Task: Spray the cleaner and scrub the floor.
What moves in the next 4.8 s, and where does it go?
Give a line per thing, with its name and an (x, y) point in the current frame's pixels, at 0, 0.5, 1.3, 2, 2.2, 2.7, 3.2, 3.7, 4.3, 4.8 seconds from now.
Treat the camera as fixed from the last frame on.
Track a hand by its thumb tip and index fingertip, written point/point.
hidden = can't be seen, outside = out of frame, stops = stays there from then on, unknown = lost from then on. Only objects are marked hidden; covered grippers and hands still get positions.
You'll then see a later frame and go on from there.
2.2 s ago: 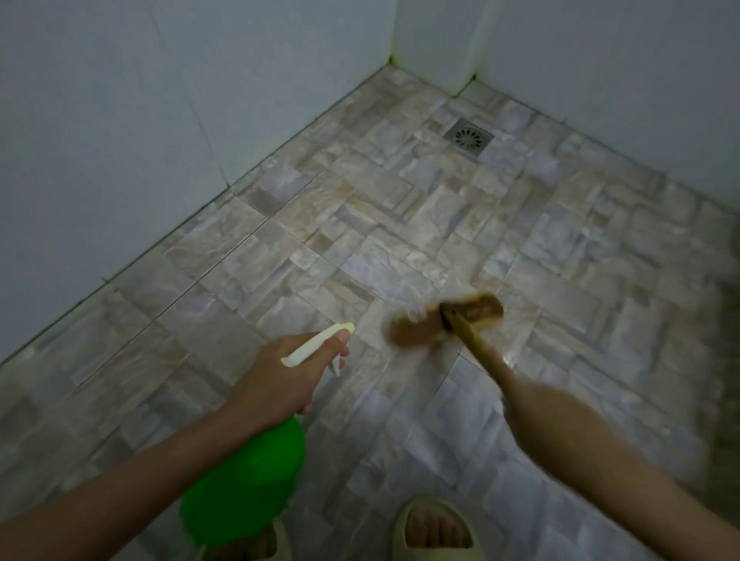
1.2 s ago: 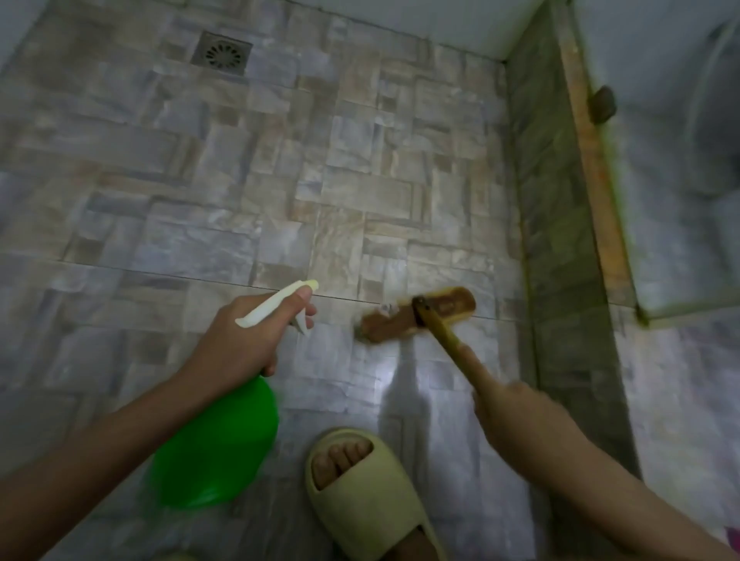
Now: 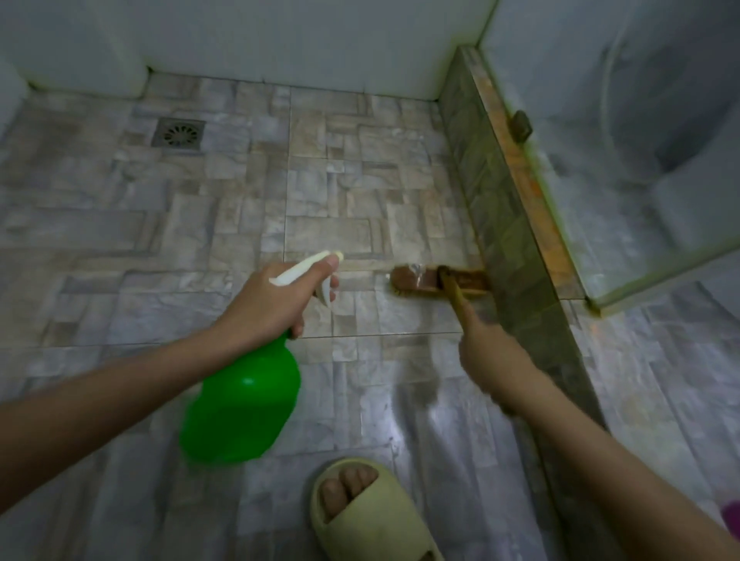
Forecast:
green spray bottle: (247, 387) (274, 312) (284, 224) (276, 214) (272, 211) (237, 189) (198, 204) (143, 205) (79, 227) (25, 231)
wooden scrub brush: (446, 283) (436, 197) (418, 131) (406, 113) (398, 110) (347, 114) (303, 82) (261, 108) (184, 92) (162, 89)
left hand: (334, 248)/(340, 290) (337, 176)/(342, 218) (349, 101)/(351, 147) (318, 103)/(323, 140) (304, 102)/(315, 137) (262, 81)/(278, 100) (213, 88)/(229, 102) (150, 79)/(174, 108) (64, 95)/(93, 122) outside/(30, 113)
right hand: (471, 341)/(453, 276) (457, 235)/(440, 186) (432, 165)/(421, 124) (417, 141)/(412, 111) (406, 134)/(403, 116) (366, 145)/(357, 120) (317, 106)/(312, 89) (274, 130)/(276, 120) (206, 120)/(202, 107) (181, 117)/(180, 91)

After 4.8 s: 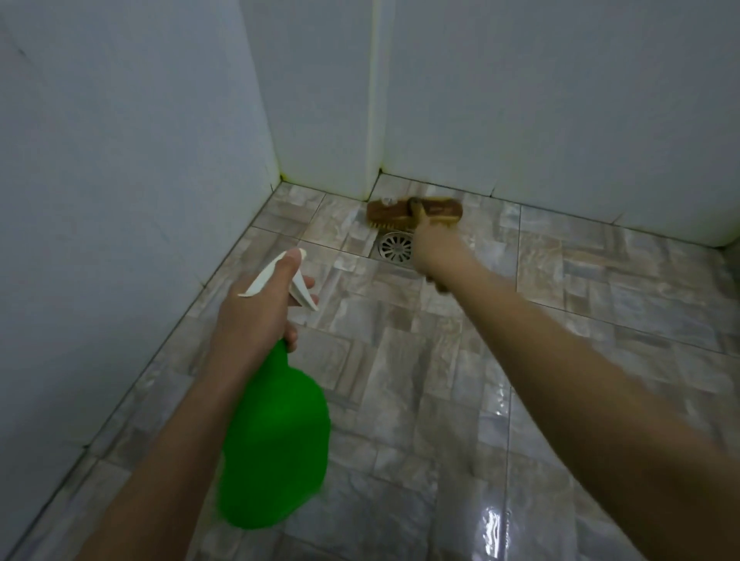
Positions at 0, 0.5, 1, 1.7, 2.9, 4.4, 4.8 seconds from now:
green spray bottle: (275, 426) (210, 451) (135, 488) (161, 502) (146, 515) outside outside
wooden scrub brush: (416, 214) (353, 258) (285, 249) (289, 230) (282, 240) (224, 405) (363, 409)
left hand: (295, 243)/(321, 272) (224, 264)/(252, 296) (141, 286)/(182, 304) (172, 307)/(214, 327) (165, 306)/(198, 328) outside (184, 487)/(221, 505)
right hand: (428, 248)/(430, 216) (377, 308)/(365, 252) (335, 281)/(288, 234) (355, 233)/(319, 224) (353, 251)/(310, 234) (298, 425)/(213, 395) (403, 482)/(367, 387)

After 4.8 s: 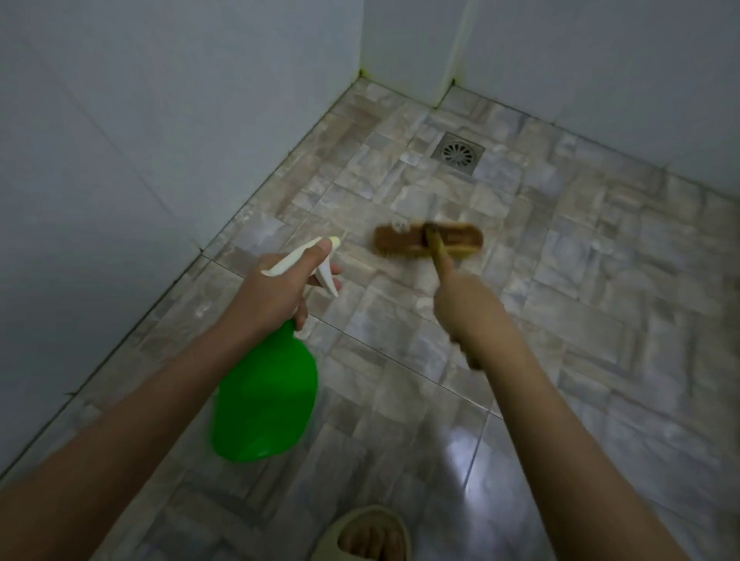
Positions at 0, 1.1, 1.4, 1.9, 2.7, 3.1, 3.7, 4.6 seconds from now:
green spray bottle: (268, 382) (393, 352) (425, 344) (449, 324) (472, 295) (450, 285) (407, 263) (455, 272)
wooden scrub brush: (431, 242) (551, 286) (577, 242) (628, 250) (646, 242) (619, 197) (525, 177) (612, 173)
left hand: (327, 234)/(341, 260) (484, 235)/(479, 263) (515, 228)/(512, 261) (546, 220)/(530, 264) (566, 188)/(558, 225) (522, 173)/(522, 209) (456, 143)/(468, 175) (522, 158)/(524, 196)
right hand: (451, 296)/(438, 227) (549, 346)/(564, 274) (588, 287)/(586, 227) (628, 308)/(642, 248) (655, 279)/(659, 227) (623, 237)/(625, 195) (532, 224)/(531, 169) (626, 205)/(623, 162)

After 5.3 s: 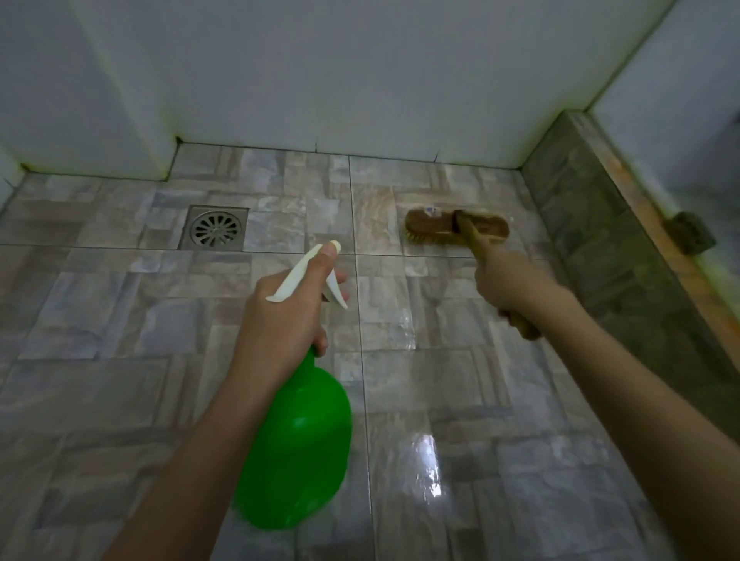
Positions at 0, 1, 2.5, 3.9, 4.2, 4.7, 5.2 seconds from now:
green spray bottle: (296, 428) (401, 479) outside outside outside outside outside
wooden scrub brush: (461, 228) (535, 261) (463, 410) (197, 388) (185, 277) (241, 220) (373, 295)
left hand: (329, 233)/(355, 270) (427, 281)/(448, 310) (338, 477)/(374, 500) outside outside (0, 410)/(90, 423) (178, 390)/(226, 426)
right hand: (481, 267)/(467, 217) (565, 311)/(548, 262) (548, 463)/(491, 408) (281, 426)/(189, 367) (248, 322)/(181, 256) (291, 270)/(239, 205) (421, 334)/(369, 271)

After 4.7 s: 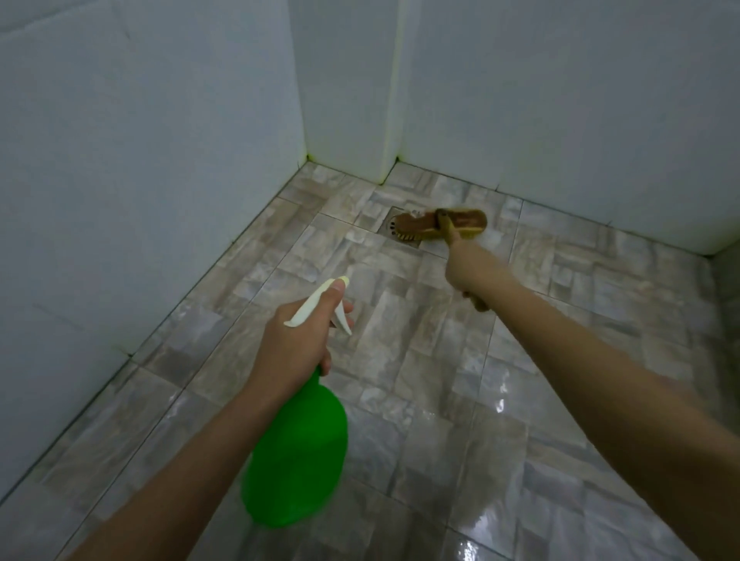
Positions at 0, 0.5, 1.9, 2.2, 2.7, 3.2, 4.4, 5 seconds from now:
green spray bottle: (298, 437) (345, 457) (332, 347) (327, 355) (320, 350) (314, 352) (318, 361) (309, 366)
wooden scrub brush: (443, 226) (524, 309) (453, 226) (452, 233) (437, 209) (443, 205) (442, 215) (440, 222)
left hand: (337, 276)/(357, 303) (405, 305)/(412, 342) (373, 225)/(373, 262) (364, 223)/(367, 255) (346, 221)/(356, 249) (342, 222)/(351, 254) (348, 227)/(358, 260) (340, 230)/(348, 264)
right hand: (463, 270)/(445, 215) (556, 353)/(528, 290) (469, 274)/(458, 215) (465, 291)/(460, 228) (444, 246)/(450, 205) (449, 244)/(449, 199) (467, 258)/(455, 216) (475, 244)/(449, 206)

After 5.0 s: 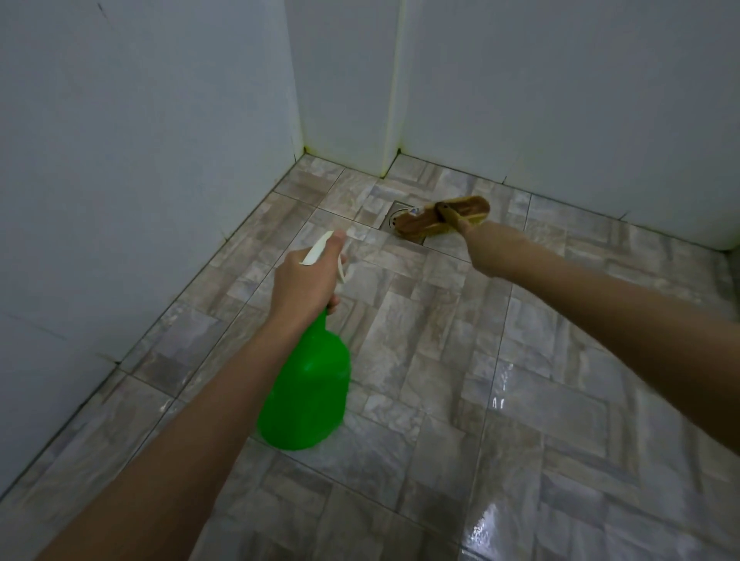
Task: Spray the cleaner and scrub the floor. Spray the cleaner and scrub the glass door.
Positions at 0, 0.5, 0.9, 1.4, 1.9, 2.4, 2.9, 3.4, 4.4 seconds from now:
green spray bottle: (308, 376) (315, 372) (317, 373) (304, 379) (307, 388) (324, 387) (363, 325) hidden hidden
wooden scrub brush: (445, 217) (442, 230) (429, 214) (436, 221) (456, 223) (458, 221) (476, 197) hidden hidden
left hand: (340, 228)/(349, 264) (340, 224)/(350, 259) (338, 219)/(353, 255) (324, 224)/(338, 258) (336, 228)/(348, 265) (348, 229)/(363, 266) (384, 181)/(394, 218) unknown
right hand: (483, 241)/(454, 201) (480, 258)/(447, 212) (463, 253)/(439, 200) (460, 267)/(452, 223) (473, 268)/(467, 225) (478, 275)/(470, 232) (491, 252)/(488, 210) unknown

